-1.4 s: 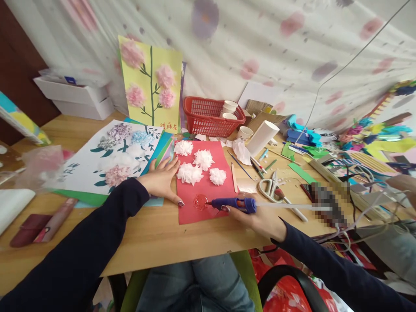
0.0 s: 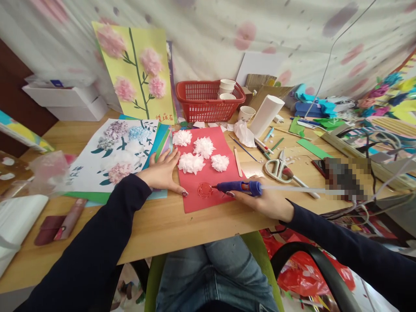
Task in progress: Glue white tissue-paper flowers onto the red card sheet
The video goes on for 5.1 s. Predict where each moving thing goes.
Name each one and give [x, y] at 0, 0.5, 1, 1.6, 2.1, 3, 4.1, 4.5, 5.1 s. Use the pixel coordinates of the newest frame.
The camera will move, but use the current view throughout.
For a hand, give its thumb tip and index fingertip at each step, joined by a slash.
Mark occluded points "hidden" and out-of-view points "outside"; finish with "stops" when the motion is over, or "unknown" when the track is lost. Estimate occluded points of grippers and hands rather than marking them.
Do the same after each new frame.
right hand: [230, 193]/[223, 189] [230, 191]/[222, 187] [231, 196]/[223, 193] [227, 189]/[224, 190] [227, 189]/[228, 192] [227, 199]/[224, 201] [226, 202]/[220, 199] [229, 199]/[220, 194] [227, 193]/[221, 189]

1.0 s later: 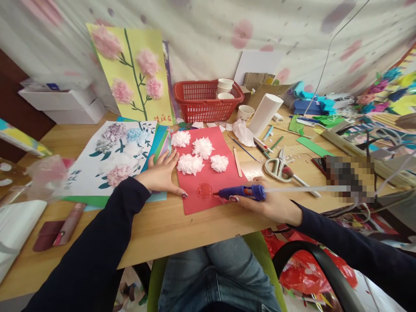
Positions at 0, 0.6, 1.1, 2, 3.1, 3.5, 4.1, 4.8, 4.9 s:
blue hot glue gun: [241, 192] [236, 184] [237, 184] [238, 193] [238, 195] [239, 193] [236, 188] [235, 186] [234, 185]
right hand: [231, 197]/[223, 194] [226, 190]/[223, 191] [226, 190]/[228, 193] [226, 200]/[224, 201] [225, 203]/[219, 200] [229, 200]/[220, 195] [227, 194]/[220, 189] [223, 191]/[229, 195] [222, 190]/[228, 196]

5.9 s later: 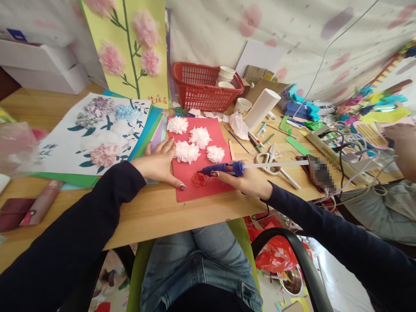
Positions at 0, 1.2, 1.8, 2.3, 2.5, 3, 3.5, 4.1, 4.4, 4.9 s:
blue hot glue gun: [223, 169] [225, 169] [231, 172] [233, 174] [233, 174] [235, 179] [235, 178] [232, 178] [235, 174] [225, 172]
right hand: [213, 174]/[207, 171] [216, 176]/[211, 174] [221, 179]/[218, 179] [224, 180]/[220, 179] [224, 181]/[218, 176] [223, 181]/[234, 189] [223, 182]/[235, 189] [222, 184]/[232, 190] [223, 179]/[238, 187] [213, 176]/[217, 179]

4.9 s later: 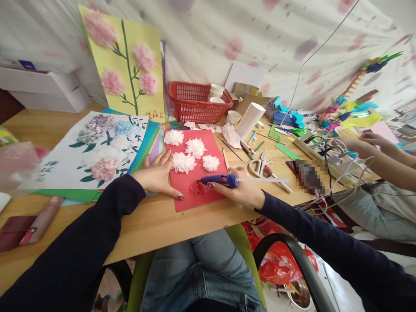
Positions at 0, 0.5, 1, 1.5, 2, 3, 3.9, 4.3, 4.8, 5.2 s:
blue hot glue gun: [220, 179] [215, 177] [214, 175] [212, 176] [212, 178] [211, 183] [211, 184] [213, 189] [211, 176] [208, 183]
right hand: [209, 184]/[213, 187] [204, 182]/[219, 189] [203, 182]/[210, 187] [201, 182]/[215, 190] [200, 184]/[216, 190] [198, 191]/[213, 193] [199, 193]/[213, 196] [201, 197]/[218, 200] [199, 182]/[211, 188] [196, 190]/[208, 192]

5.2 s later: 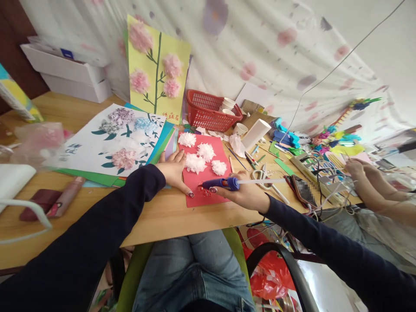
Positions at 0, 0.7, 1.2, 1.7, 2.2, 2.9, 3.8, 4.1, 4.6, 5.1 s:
blue hot glue gun: [221, 184] [224, 185] [223, 185] [228, 187] [230, 190] [231, 193] [237, 194] [233, 194] [235, 194] [236, 193]
right hand: [212, 188]/[219, 192] [211, 189]/[219, 196] [213, 189]/[229, 200] [218, 191]/[222, 199] [219, 192]/[233, 204] [219, 197]/[237, 204] [225, 197]/[236, 202] [222, 197]/[233, 204] [224, 197]/[234, 204] [226, 197]/[236, 201]

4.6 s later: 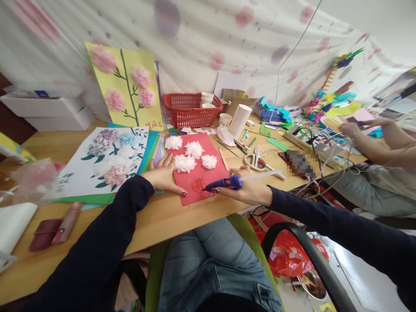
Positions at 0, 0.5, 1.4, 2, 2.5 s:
right hand: [213, 189]/[226, 193] [217, 188]/[228, 190] [218, 189]/[225, 191] [217, 186]/[227, 188] [217, 184]/[220, 186]

